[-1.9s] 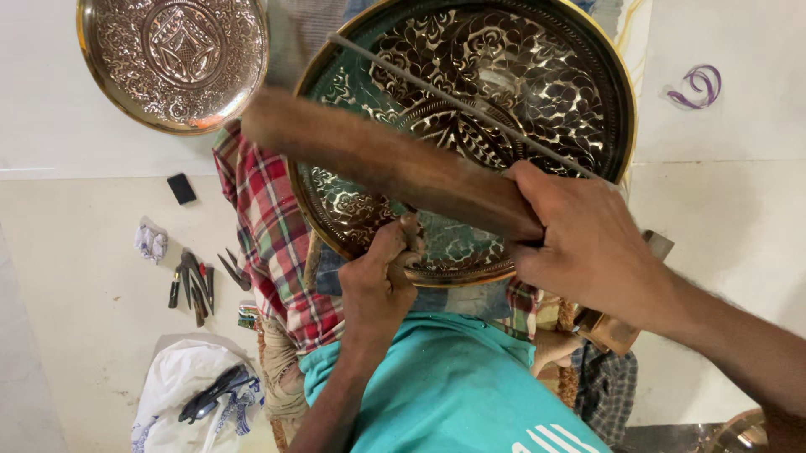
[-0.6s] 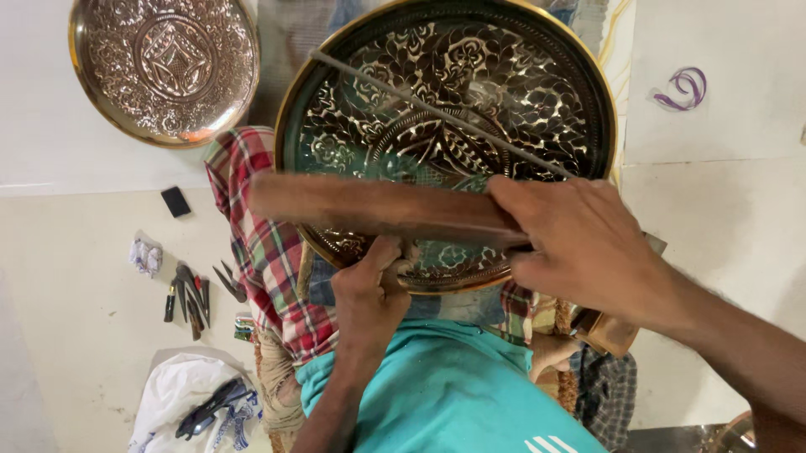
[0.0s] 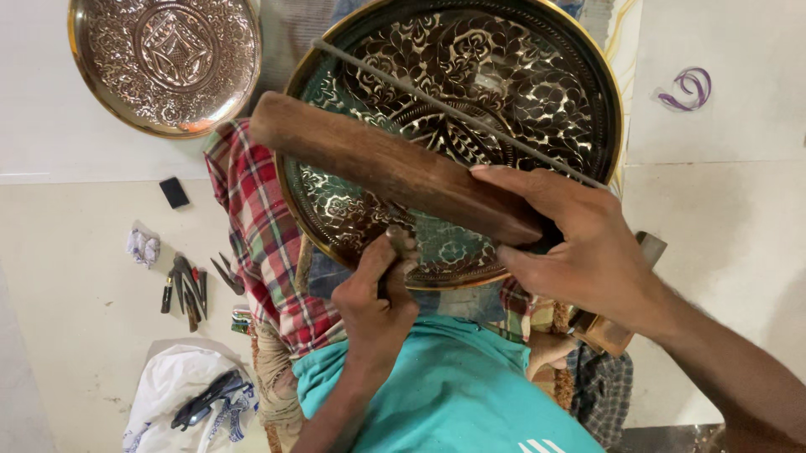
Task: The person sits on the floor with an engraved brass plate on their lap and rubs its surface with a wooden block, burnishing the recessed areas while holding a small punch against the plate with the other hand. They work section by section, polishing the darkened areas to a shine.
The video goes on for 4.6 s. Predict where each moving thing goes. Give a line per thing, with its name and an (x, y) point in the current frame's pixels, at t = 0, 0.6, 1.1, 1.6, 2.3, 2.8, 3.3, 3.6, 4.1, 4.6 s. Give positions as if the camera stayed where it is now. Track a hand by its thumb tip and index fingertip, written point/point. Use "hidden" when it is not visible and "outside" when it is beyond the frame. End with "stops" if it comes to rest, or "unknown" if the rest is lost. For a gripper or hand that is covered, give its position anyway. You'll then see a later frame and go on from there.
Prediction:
long wooden block mallet: (399, 174) (430, 199) (434, 176) (445, 197) (624, 150) (512, 247) (500, 222) (613, 206) (568, 196) (488, 235)
small metal punch: (399, 242) (402, 239) (405, 233) (413, 236) (427, 234) (466, 246) (459, 243) (459, 242) (462, 244) (457, 249)
left hand: (392, 263)/(401, 236) (392, 263)/(396, 235) (385, 262)/(401, 228) (388, 261)/(409, 230) (417, 249)/(432, 241) (419, 266)/(461, 234) (411, 258)/(458, 232) (414, 255)/(470, 233) (409, 255)/(460, 230) (417, 262)/(463, 234)
right hand: (507, 253)/(482, 169) (551, 257)/(494, 166) (561, 259)/(511, 173) (561, 256)/(511, 174) (521, 284)/(559, 231) (524, 316)/(556, 276) (539, 308)/(553, 246) (578, 299)/(615, 251) (553, 301)/(578, 241) (540, 310)/(569, 265)

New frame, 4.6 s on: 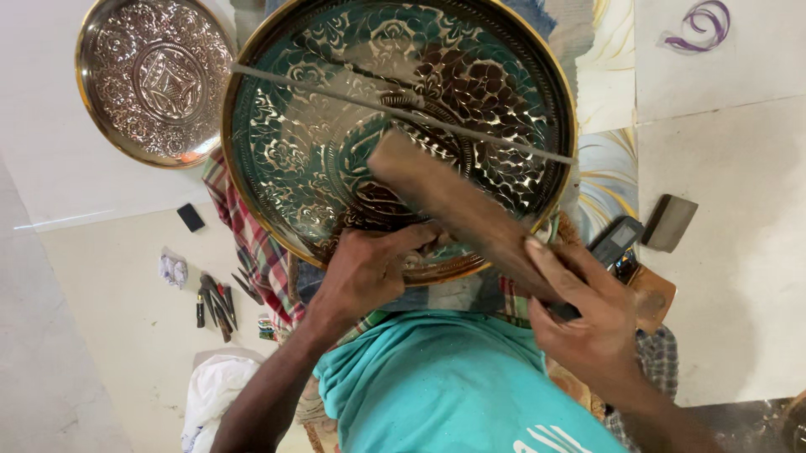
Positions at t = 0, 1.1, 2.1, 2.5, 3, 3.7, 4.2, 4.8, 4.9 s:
long wooden block mallet: (469, 224) (530, 211) (447, 151) (403, 211) (395, 179) (408, 165) (395, 179) (418, 200) (416, 199)
small metal punch: (437, 242) (444, 243) (402, 233) (400, 242) (402, 235) (405, 232) (403, 238) (389, 232) (397, 234)
left hand: (399, 260)/(439, 227) (399, 262)/(438, 234) (378, 247)/(397, 228) (375, 246)/(399, 234) (375, 248)/(398, 230) (380, 244)/(401, 226) (375, 254)/(398, 227) (393, 251)/(394, 230) (385, 247)/(400, 229)
right hand: (533, 295)/(552, 246) (529, 290)/(574, 234) (513, 262)/(525, 192) (513, 265)/(489, 224) (496, 266)/(479, 187) (507, 269)/(481, 203) (505, 273)/(468, 199) (496, 289)/(492, 216) (498, 289)/(491, 215)

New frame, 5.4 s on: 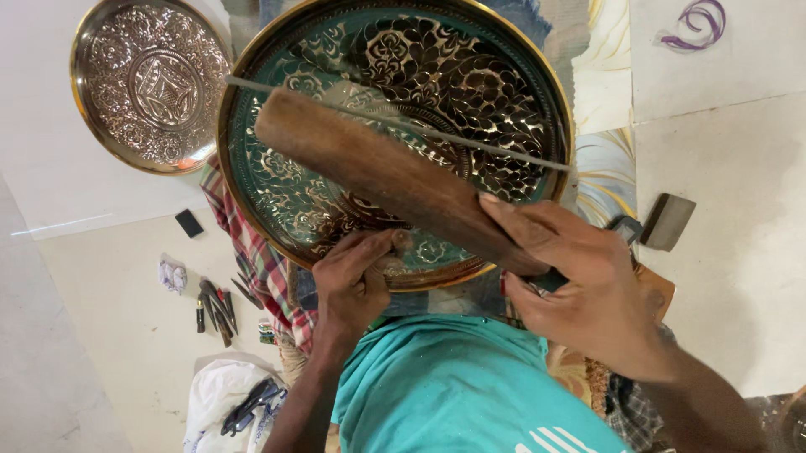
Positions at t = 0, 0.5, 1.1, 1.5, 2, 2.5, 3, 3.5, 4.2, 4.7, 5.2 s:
long wooden block mallet: (403, 189) (395, 178) (653, 237) (464, 217) (347, 214) (318, 218) (315, 218) (337, 215) (293, 206) (269, 187) (321, 200)
small metal punch: (399, 242) (400, 237) (351, 241) (366, 220) (361, 251) (364, 256) (366, 256) (366, 250) (367, 253) (365, 242) (352, 242)
left hand: (372, 250)/(393, 234) (380, 252)/(393, 229) (366, 241)/(365, 235) (377, 226)/(370, 200) (373, 238)/(378, 224) (370, 239)/(371, 225) (372, 242)/(377, 229) (377, 238)/(381, 230) (374, 239)/(380, 220) (371, 231)/(365, 209) (374, 231)/(357, 205)
right hand: (511, 279)/(487, 205) (508, 274)/(464, 202) (482, 325)/(489, 299) (487, 311)/(511, 280) (504, 288)/(482, 208) (512, 265)/(505, 212) (499, 261)/(479, 199) (494, 252)/(478, 203) (507, 255)/(494, 202) (491, 253)/(478, 189) (495, 257)/(474, 194)

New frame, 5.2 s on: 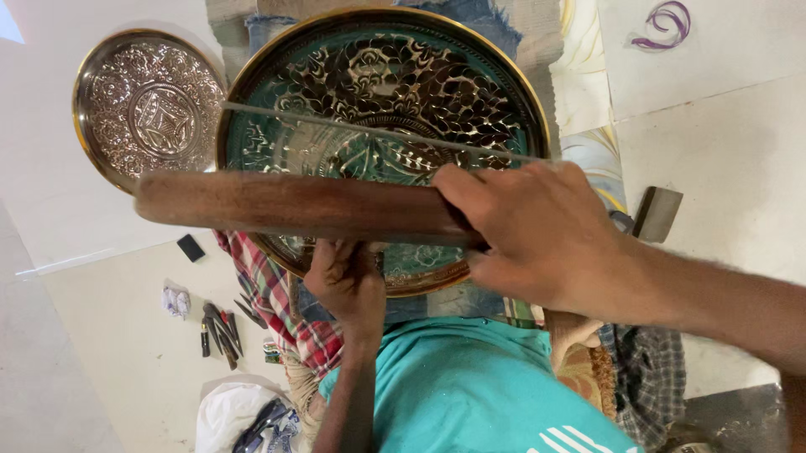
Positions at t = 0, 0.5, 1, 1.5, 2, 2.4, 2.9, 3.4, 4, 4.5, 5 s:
long wooden block mallet: (315, 210) (371, 185) (368, 225) (325, 199) (373, 219) (376, 214) (370, 211) (347, 179) (376, 197) (508, 234) (489, 202)
small metal punch: (349, 252) (380, 238) (361, 242) (342, 245) (340, 246) (339, 245) (340, 242) (378, 237) (369, 240) (430, 225) (442, 222)
left hand: (370, 240)/(351, 215) (372, 236)/(382, 227) (367, 242)/(379, 242) (366, 244)/(381, 237) (367, 248)/(384, 238) (365, 249)/(386, 232) (367, 256)/(380, 237) (372, 229)/(385, 222) (369, 228)/(371, 215) (383, 245)/(425, 212) (392, 239)/(440, 213)
right hand: (485, 253)/(460, 195) (489, 263)/(483, 206) (509, 268)/(498, 216) (500, 261)/(494, 211) (510, 268)/(498, 212) (511, 270)/(501, 212) (510, 270)/(508, 215) (511, 265)/(513, 220) (505, 273)/(503, 225) (487, 317)/(510, 300) (533, 282)/(554, 249)

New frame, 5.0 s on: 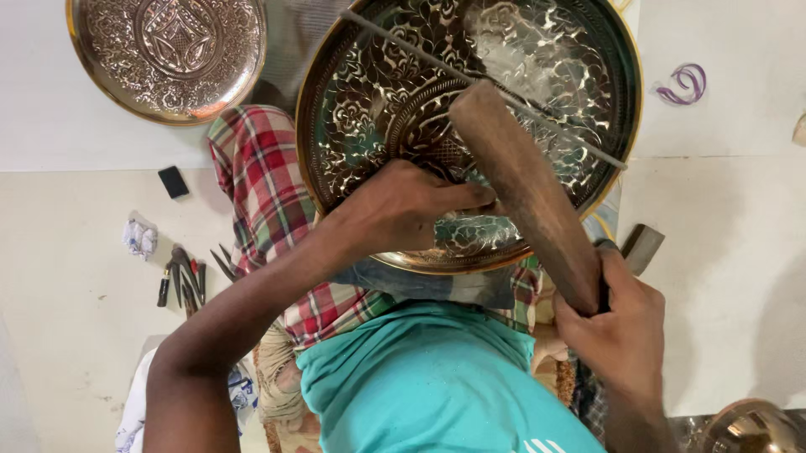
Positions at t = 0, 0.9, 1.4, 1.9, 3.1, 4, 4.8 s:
long wooden block mallet: (531, 199) (671, 185) (543, 198) (603, 204) (684, 223) (719, 166) (698, 157)
small metal punch: (489, 208) (501, 215) (500, 218) (506, 222) (507, 218) (222, 230) (441, 202)
left hand: (430, 215)/(492, 198) (434, 220)/(494, 201) (428, 224)/(496, 201) (430, 219)/(497, 209) (433, 224)/(496, 203) (249, 248)/(228, 233) (448, 221)/(456, 187)
right hand: (559, 283)/(586, 256) (537, 278)/(556, 255) (525, 282)/(553, 269) (523, 271)/(542, 266) (543, 279)/(562, 270) (583, 220)/(614, 205) (548, 239)/(572, 232)

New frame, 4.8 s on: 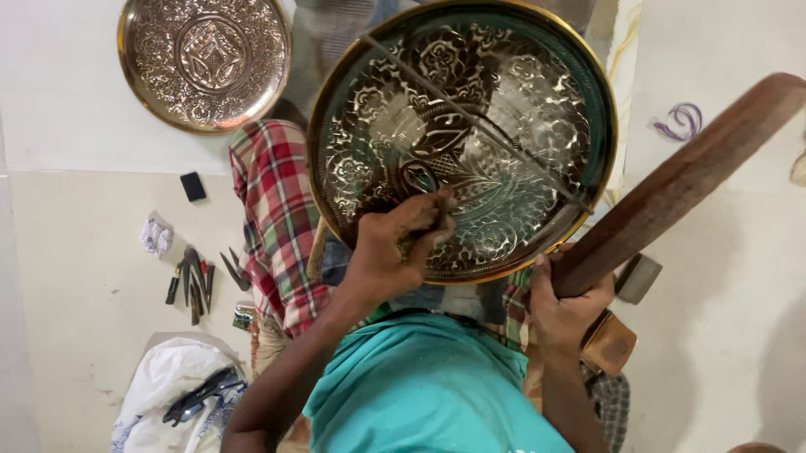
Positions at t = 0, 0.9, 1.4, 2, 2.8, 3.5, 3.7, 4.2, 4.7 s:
long wooden block mallet: (680, 186) (457, 148) (443, 208) (449, 172) (456, 202) (482, 147) (459, 173) (630, 139) (521, 272)
small metal punch: (436, 214) (439, 234) (429, 243) (440, 234) (437, 234) (450, 229) (438, 223) (436, 217) (479, 234)
left hand: (442, 232)/(450, 200) (412, 241)/(440, 225) (417, 238)/(437, 232) (410, 244)/(441, 225) (411, 244)/(444, 223) (413, 242)/(446, 220) (421, 235)/(438, 216) (438, 241)/(444, 207) (447, 250)/(480, 226)
right hand: (539, 258)/(562, 252) (531, 271)/(541, 227) (530, 274)/(537, 223) (534, 282)/(541, 229) (534, 289)/(547, 250) (537, 276)/(549, 238) (532, 272)/(535, 227) (513, 291)/(520, 238) (489, 326)/(513, 304)

